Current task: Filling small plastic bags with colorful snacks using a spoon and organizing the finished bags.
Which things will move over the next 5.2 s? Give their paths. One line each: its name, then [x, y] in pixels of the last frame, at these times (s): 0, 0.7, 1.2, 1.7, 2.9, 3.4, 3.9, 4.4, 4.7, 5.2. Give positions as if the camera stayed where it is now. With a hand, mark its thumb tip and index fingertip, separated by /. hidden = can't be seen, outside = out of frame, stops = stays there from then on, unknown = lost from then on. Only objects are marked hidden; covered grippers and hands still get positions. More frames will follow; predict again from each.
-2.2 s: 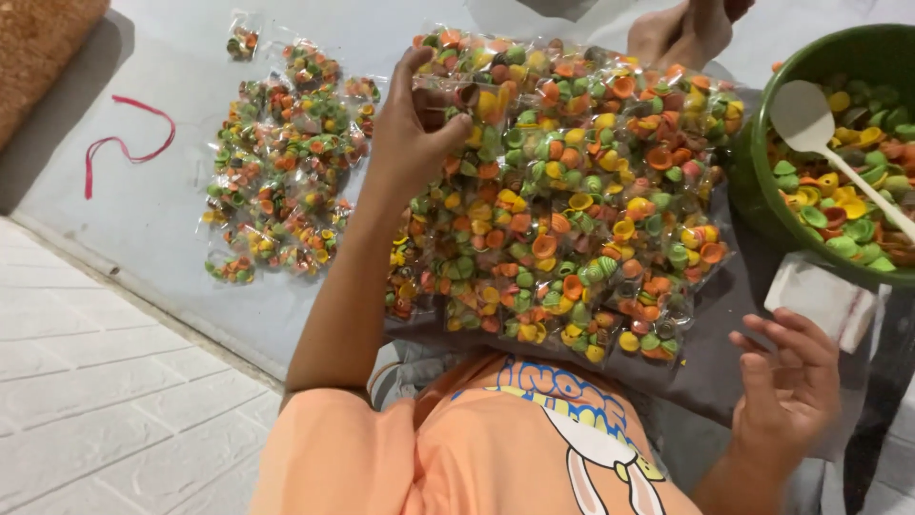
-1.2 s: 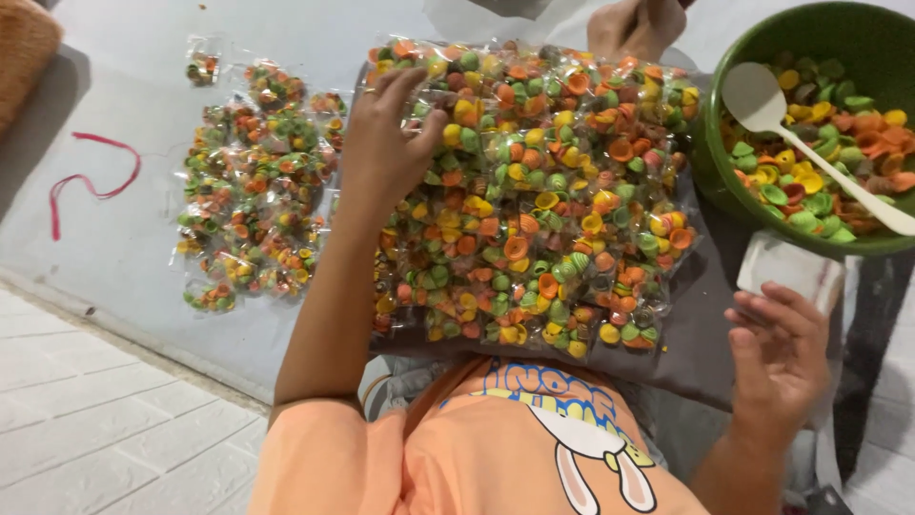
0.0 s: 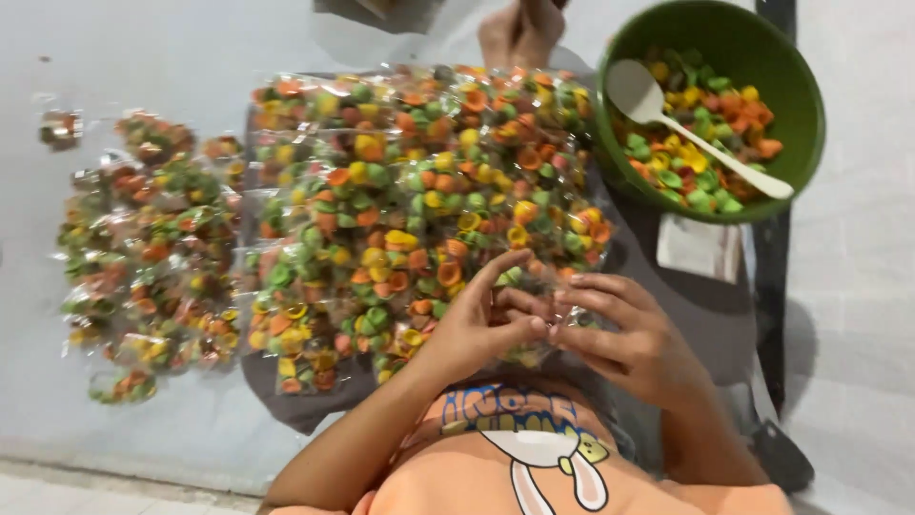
small clear plastic bag: [550, 308] [529, 253] [526, 242] [528, 250] [549, 239] [548, 241] [535, 263] [536, 251] [552, 254] [549, 253]
left hand: [542, 326]/[527, 251] [493, 249]/[448, 171] [519, 249]/[469, 159] [535, 277]/[499, 180] [529, 268]/[513, 196] [540, 283]/[535, 221] [526, 253]/[534, 238] [525, 242]/[534, 223] [550, 312]/[552, 226] [540, 275]/[529, 188]
right hand: [567, 343]/[557, 336] [544, 314]/[536, 213] [551, 246]/[542, 217] [565, 243]/[549, 228] [623, 193]/[583, 176] [569, 237]/[555, 189] [562, 246]/[543, 193] [555, 248]/[533, 186] [561, 261]/[556, 252] [625, 219]/[582, 226]

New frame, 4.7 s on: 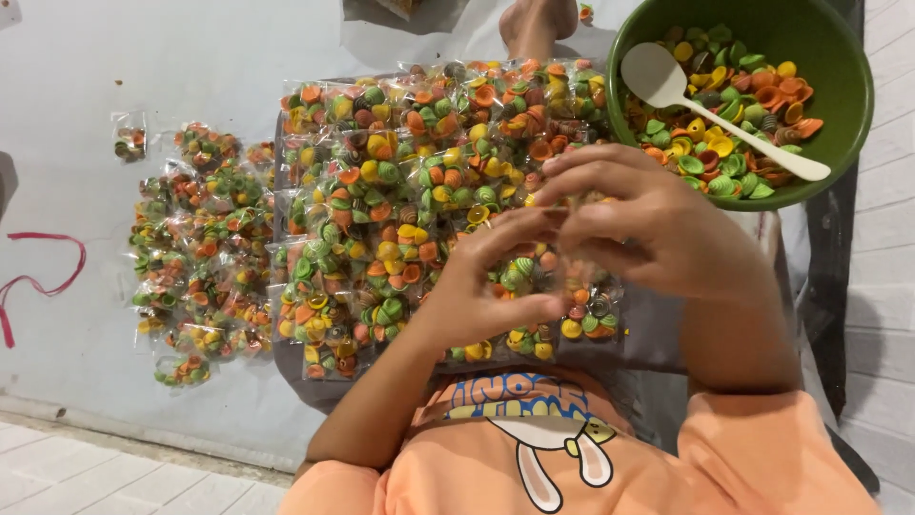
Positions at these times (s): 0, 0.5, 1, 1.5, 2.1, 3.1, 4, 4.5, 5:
small clear plastic bag: [563, 250] [564, 248] [549, 248] [539, 242] [536, 241] [555, 250] [545, 237] [543, 232] [562, 228]
left hand: [562, 309]/[565, 222] [554, 271]/[544, 182] [532, 241]/[498, 159] [548, 254]/[508, 167] [544, 237]/[510, 166] [563, 268]/[568, 210] [538, 245]/[546, 223] [542, 258]/[551, 185] [561, 261]/[574, 178]
right hand: [572, 257]/[566, 248] [642, 213]/[591, 222] [583, 255]/[557, 226] [556, 245]/[553, 226] [560, 260]/[570, 229] [576, 256]/[569, 239] [555, 237]/[545, 205] [561, 256]/[537, 248] [587, 262]/[582, 253]

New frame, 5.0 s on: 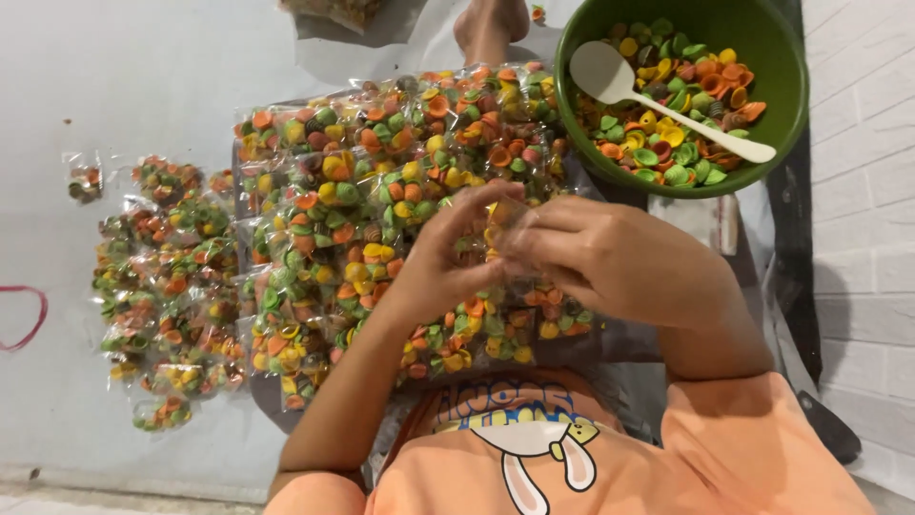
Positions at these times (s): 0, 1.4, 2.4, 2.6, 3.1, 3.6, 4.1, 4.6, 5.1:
white plastic spoon: [652, 103] [652, 103] [703, 65] [693, 83] [687, 123] [696, 118] [686, 119] [595, 147] [757, 81]
small clear plastic bag: [512, 236] [494, 209] [502, 208] [502, 209] [504, 210] [502, 213] [507, 210] [515, 223] [503, 214]
left hand: [518, 268]/[518, 186] [486, 224]/[515, 200] [487, 216]/[527, 192] [485, 219]/[525, 193] [486, 220]/[526, 195] [484, 222]/[526, 195] [495, 221]/[528, 197] [500, 225]/[529, 200] [508, 257]/[534, 206]
right hand: [538, 268]/[534, 260] [663, 124]/[649, 88] [752, 75]/[770, 72] [727, 90]/[750, 90] [723, 128]/[744, 123] [728, 128]/[759, 117] [745, 124]/[753, 106] [670, 135]/[695, 137] [817, 83]/[833, 90]

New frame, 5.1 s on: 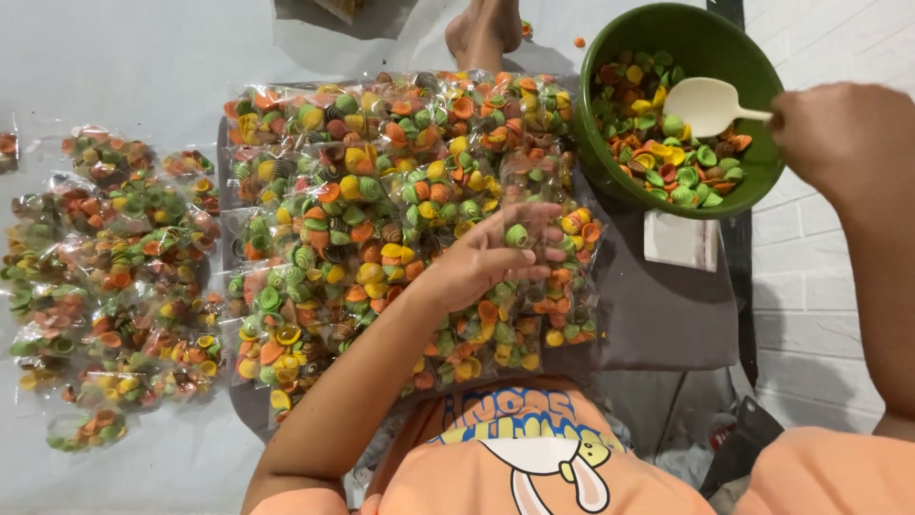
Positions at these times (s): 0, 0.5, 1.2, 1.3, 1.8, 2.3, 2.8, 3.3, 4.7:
white plastic spoon: [743, 113] [707, 136] [712, 136] [718, 135] [717, 137] [720, 119] [720, 139] [717, 141] [546, 189]
small clear plastic bag: [526, 215] [525, 217] [524, 223] [525, 221] [524, 222] [525, 224] [526, 226] [527, 224] [531, 248]
left hand: [531, 258]/[555, 209] [489, 197]/[554, 212] [495, 195]/[557, 214] [492, 194]/[556, 213] [495, 194]/[553, 213] [494, 198]/[555, 214] [495, 197]/[557, 214] [496, 196]/[557, 214] [499, 209]/[563, 231]
right hand: [789, 120]/[799, 128] [740, 144]/[765, 139] [748, 149]/[761, 144] [753, 147]/[769, 141] [763, 152]/[767, 141] [757, 132]/[771, 132] [755, 151]/[776, 144] [751, 154]/[771, 151] [563, 221]/[556, 218]

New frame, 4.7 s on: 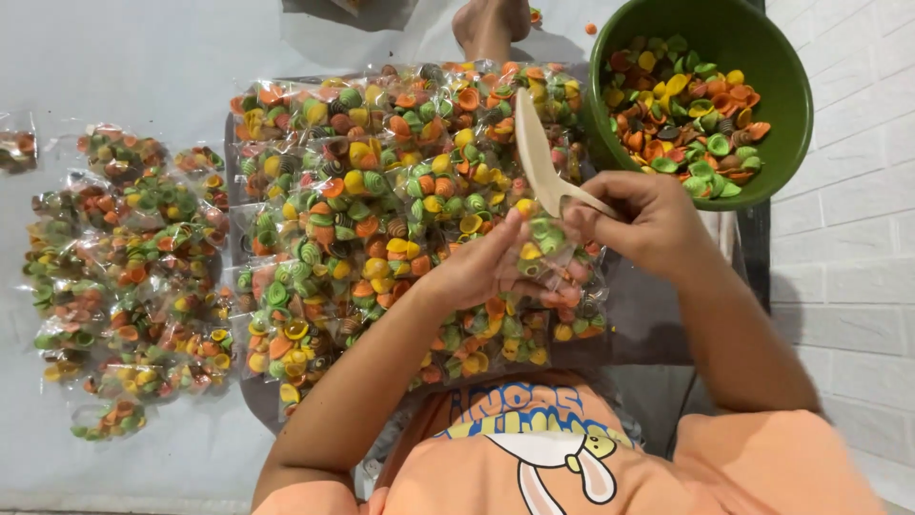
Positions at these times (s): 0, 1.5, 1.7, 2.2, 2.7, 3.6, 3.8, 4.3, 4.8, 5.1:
white plastic spoon: [560, 186] [709, 152] [704, 157] [734, 153] [745, 149] [713, 165] [777, 106] [692, 137] [742, 127] [753, 126]
small clear plastic bag: [543, 246] [546, 207] [549, 210] [567, 215] [572, 219] [562, 207] [573, 200] [569, 207] stops
left hand: [511, 206]/[577, 229] [553, 247]/[564, 195] [550, 254]/[558, 191] [557, 252]/[570, 206] [559, 259]/[572, 210] [554, 240]/[563, 200] stops
right hand: [577, 220]/[571, 217] [750, 171]/[756, 160] [752, 175]/[760, 165] [786, 176]/[784, 169] [805, 162]/[797, 149] [794, 181]/[778, 161] [845, 131]/[841, 114] [743, 146]/[743, 135] [796, 147]/[801, 137] [809, 146]/[811, 140]

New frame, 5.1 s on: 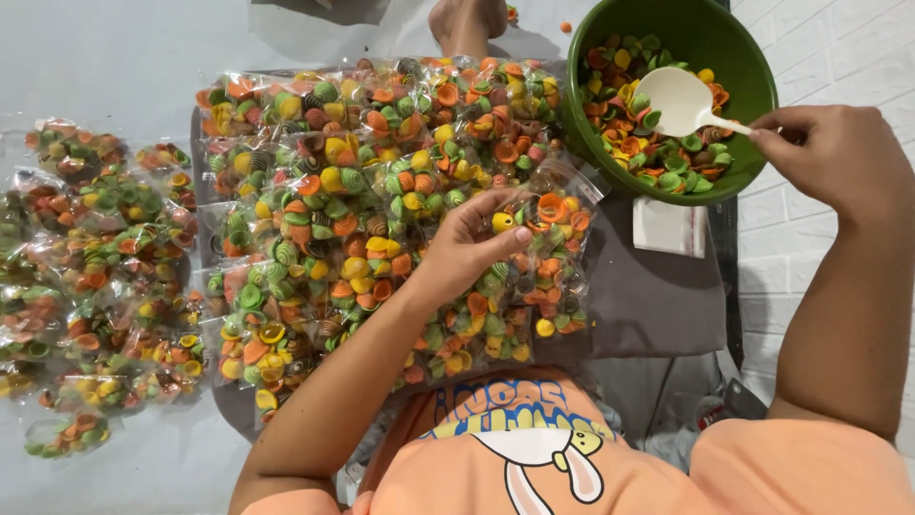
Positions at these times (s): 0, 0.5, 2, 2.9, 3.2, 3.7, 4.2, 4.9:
white plastic spoon: [715, 120] [675, 137] [728, 98] [663, 123] [681, 126] stops
small clear plastic bag: [546, 206] [548, 204] [521, 180] [527, 197] [539, 152] [608, 84] [642, 89] [554, 177]
left hand: [525, 237]/[531, 193] [526, 236]/[532, 197] [512, 233]/[515, 177] [522, 213]/[524, 189] [538, 165]/[540, 148] [598, 114]/[600, 65] [629, 89]/[632, 67] [542, 206]/[545, 167]
right hand: [767, 139]/[769, 133] [717, 149]/[723, 136] [782, 130]/[776, 111] [688, 136]/[699, 110] [701, 110]/[712, 69] [811, 115]/[840, 63] [812, 127]/[848, 70] [594, 181]/[603, 167]

